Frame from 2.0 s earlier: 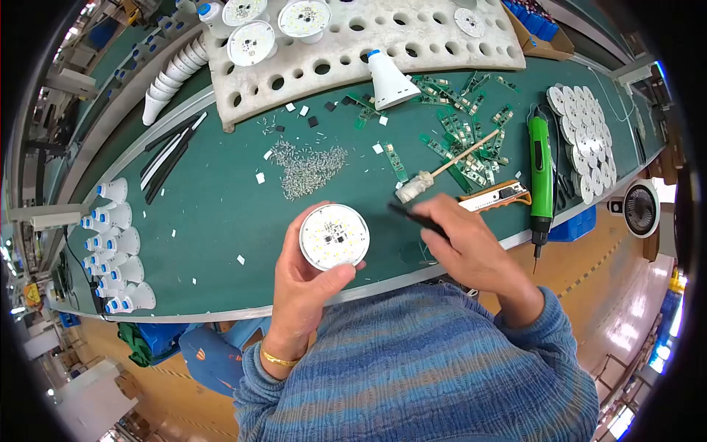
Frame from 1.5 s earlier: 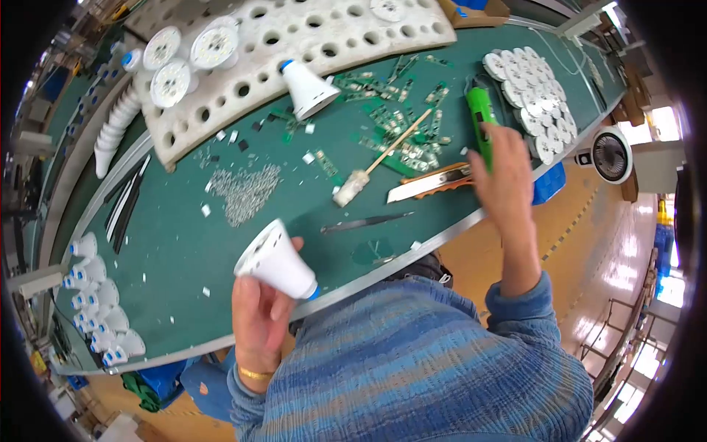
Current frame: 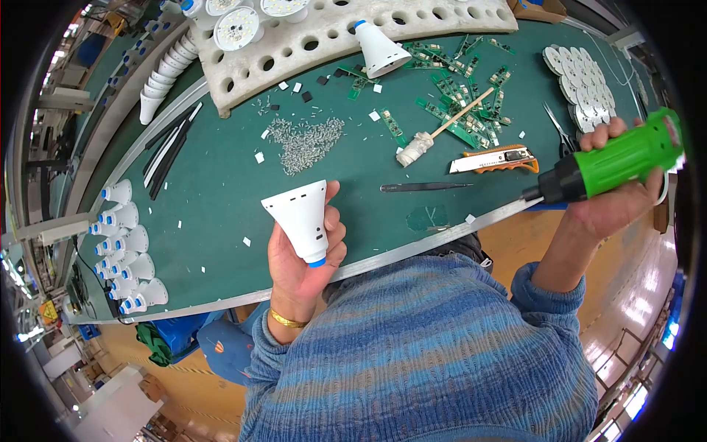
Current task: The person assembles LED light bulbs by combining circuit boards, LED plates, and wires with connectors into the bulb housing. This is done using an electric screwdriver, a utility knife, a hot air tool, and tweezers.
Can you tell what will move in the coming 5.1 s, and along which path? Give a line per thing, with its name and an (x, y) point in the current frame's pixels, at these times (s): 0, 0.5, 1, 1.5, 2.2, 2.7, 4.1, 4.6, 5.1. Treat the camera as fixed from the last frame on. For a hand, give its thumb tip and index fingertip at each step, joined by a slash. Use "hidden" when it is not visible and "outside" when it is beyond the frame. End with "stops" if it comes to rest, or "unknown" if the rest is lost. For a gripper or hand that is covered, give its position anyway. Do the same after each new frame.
white LED bulb with blue base: (302, 221) (290, 220) (289, 215) (301, 218) (348, 237) (371, 246) (359, 236) (371, 236) (370, 235)
green electric screwdriver: (605, 165) (544, 96) (411, 32) (372, 29) (492, 62) (505, 72) (509, 82) (478, 77) (477, 78)
left hand: (288, 202)/(333, 184) (242, 218)/(313, 192) (290, 220)/(313, 205) (331, 250)/(315, 210) (364, 237)/(346, 194) (383, 245)/(372, 189) (385, 258)/(363, 194) (392, 269)/(375, 198) (389, 261)/(377, 202)
right hand: (656, 175)/(634, 123) (606, 66)/(547, 21) (435, 23)/(419, 1) (377, 18)/(395, 5) (592, 42)/outside (600, 53)/outside (617, 66)/outside (589, 59)/outside (583, 48)/outside

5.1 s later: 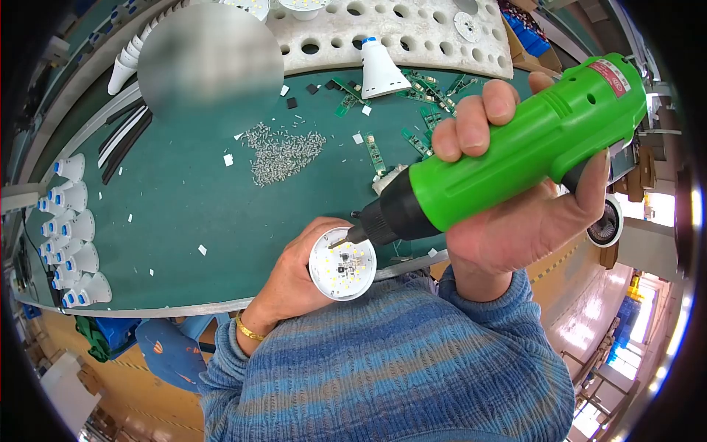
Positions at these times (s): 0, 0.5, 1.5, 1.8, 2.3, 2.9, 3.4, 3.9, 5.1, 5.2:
white LED bulb with blue base: (342, 264) (342, 286) (341, 286) (340, 285) (340, 284) (341, 282) (346, 276) (345, 276) (341, 281) (340, 280)
left hand: (359, 291)/(355, 232) (358, 292)/(361, 234) (354, 291)/(359, 234) (354, 291)/(358, 232) (353, 286)/(353, 231) (353, 286)/(355, 230) (351, 273)/(356, 223) (349, 271)/(351, 223) (354, 275)/(351, 223) (354, 275)/(351, 223)
right hand: (605, 158)/(539, 63) (604, 146)/(548, 73) (597, 146)/(540, 72) (598, 145)/(544, 72) unknown

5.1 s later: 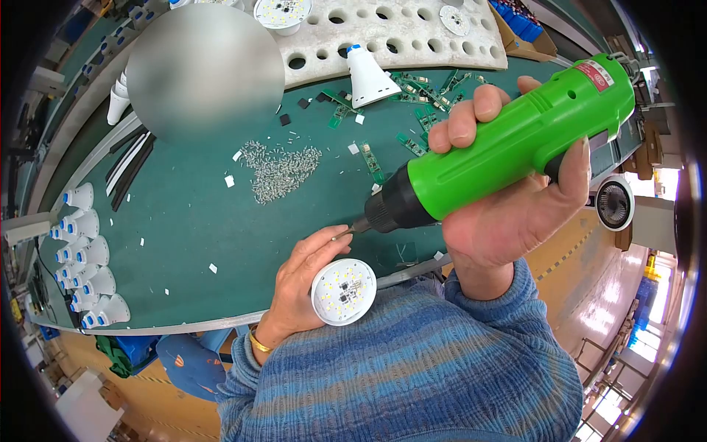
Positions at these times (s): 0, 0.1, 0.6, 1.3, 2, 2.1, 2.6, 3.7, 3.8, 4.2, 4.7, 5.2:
white LED bulb with blue base: (344, 292) (343, 291) (346, 292) (345, 295) (352, 276) (353, 277) (353, 280) (339, 271) (337, 270) (329, 271) (342, 259) (346, 267)
green electric screwdriver: (499, 148) (499, 148) (495, 146) (499, 154) (500, 163) (495, 164) (485, 166) (438, 67) (425, 62) (425, 64) (486, 106) (490, 125)
left hand: (357, 285)/(348, 236) (357, 285)/(348, 236) (357, 294)/(353, 245) (358, 299)/(359, 251) (368, 309)/(358, 249) (368, 310)/(359, 250) (366, 312)/(362, 257) (355, 305)/(347, 255) (352, 306)/(345, 256) (345, 297)/(334, 246) (348, 262)/(339, 212) (356, 271)/(345, 214)
right hand: (586, 145)/(526, 72) (586, 145)/(526, 72) (587, 163)/(508, 57) (595, 189)/(517, 60) (607, 201)/(530, 62) (600, 197)/(520, 60) (586, 209)/(498, 62) (449, 57)/(431, 20) (424, 55)/(416, 23) (430, 55)/(421, 25) (569, 111)/(503, 38) (572, 137)/(514, 50)

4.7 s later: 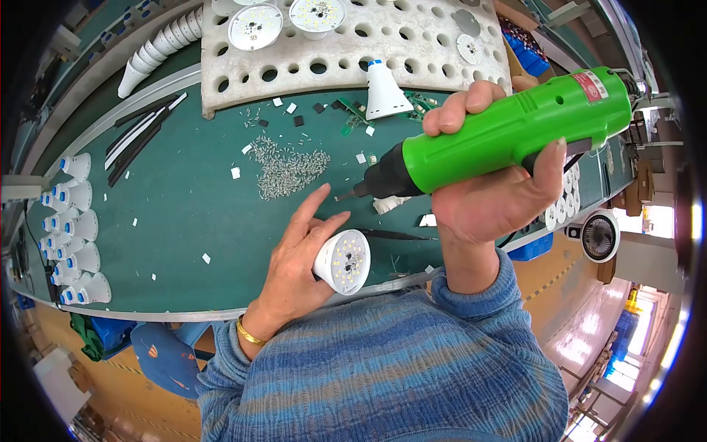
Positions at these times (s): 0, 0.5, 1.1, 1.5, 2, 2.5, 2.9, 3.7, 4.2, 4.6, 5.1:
white LED bulb with blue base: (342, 262) (346, 269) (344, 271) (330, 260) (315, 252) (319, 256) (318, 257) (314, 265) (311, 274) (310, 266) (334, 263)
green electric screwdriver: (499, 133) (502, 149) (498, 151) (512, 159) (509, 177) (504, 186) (504, 188) (508, 148) (432, 94) (451, 104) (488, 144)
left hand: (347, 265)/(346, 215) (354, 275)/(353, 217) (351, 277)/(350, 220) (347, 273)/(336, 221) (342, 270)/(323, 218) (336, 269)/(322, 227) (337, 275)/(323, 233) (331, 290)/(315, 247) (332, 295)/(316, 247) (329, 279)/(317, 235) (344, 268)/(341, 217)
right hand: (568, 144)/(522, 77) (568, 166)/(531, 90) (566, 171)/(524, 91) (589, 186)/(551, 98) (589, 212)/(542, 101) (575, 233)/(522, 103) (572, 248)/(513, 94) (572, 185)/(530, 79) (418, 92)/(421, 69) (468, 103)/(447, 62) (561, 152)/(516, 85)

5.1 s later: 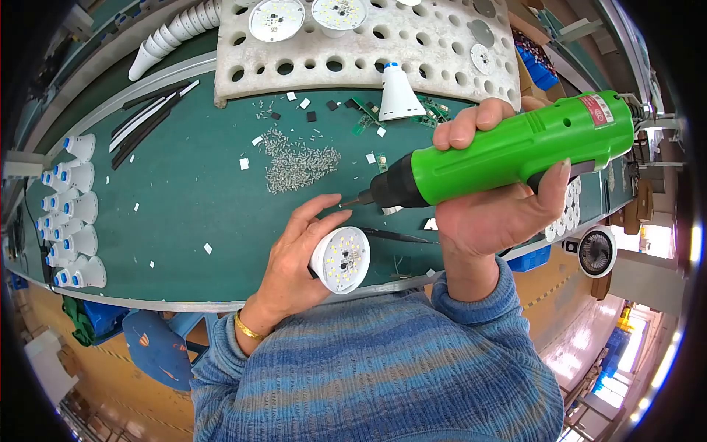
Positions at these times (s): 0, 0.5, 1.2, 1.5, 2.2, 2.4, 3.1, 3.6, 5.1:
white LED bulb with blue base: (340, 260) (286, 241) (292, 246) (292, 246) (298, 242) (296, 240) (333, 267) (332, 267) (330, 250)
green electric screwdriver: (503, 151) (532, 179) (524, 178) (521, 174) (513, 168) (511, 167) (515, 166) (514, 166) (513, 196)
left hand: (349, 266)/(351, 214) (297, 277)/(320, 205) (299, 282)/(331, 210) (299, 281)/(331, 212) (312, 279)/(333, 210) (310, 278)/(332, 208) (355, 287)/(350, 226) (354, 285)/(347, 221) (350, 265)/(339, 219)
right hand: (570, 164)/(533, 98) (598, 206)/(575, 122) (586, 212)/(556, 120) (583, 212)/(550, 120) (568, 209)/(532, 110) (571, 205)/(534, 107) (578, 198)/(545, 107) (579, 200)/(544, 107) (603, 216)/(566, 120)

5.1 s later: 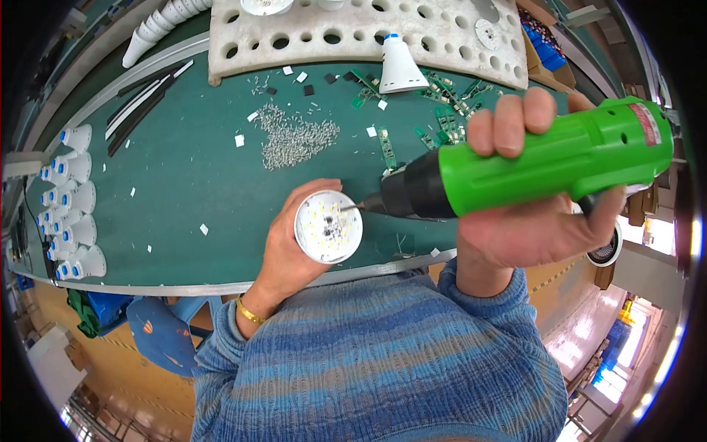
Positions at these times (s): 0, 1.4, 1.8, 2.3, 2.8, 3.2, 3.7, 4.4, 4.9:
white LED bulb with blue base: (328, 227) (333, 221) (332, 220) (345, 220) (334, 201) (355, 210) (352, 215) (331, 210) (312, 200)
green electric screwdriver: (525, 166) (521, 255) (522, 259) (562, 263) (565, 218) (531, 215) (528, 206) stops
left hand: (350, 243)/(337, 194) (352, 237)/(332, 189) (351, 235)/(329, 187) (361, 242)/(346, 198) (323, 237)/(346, 190) (340, 237)/(366, 195) (366, 267)/(366, 214) (341, 246)/(342, 203) (282, 212)/(326, 183)
right hand: (622, 194)/(581, 84) (583, 350)/(602, 140) (563, 361)/(606, 162) (621, 347)/(657, 208) (597, 209)/(578, 190) (541, 195)/(536, 195) (531, 190)/(533, 188) (522, 189)/(532, 186) (524, 185)/(529, 183)

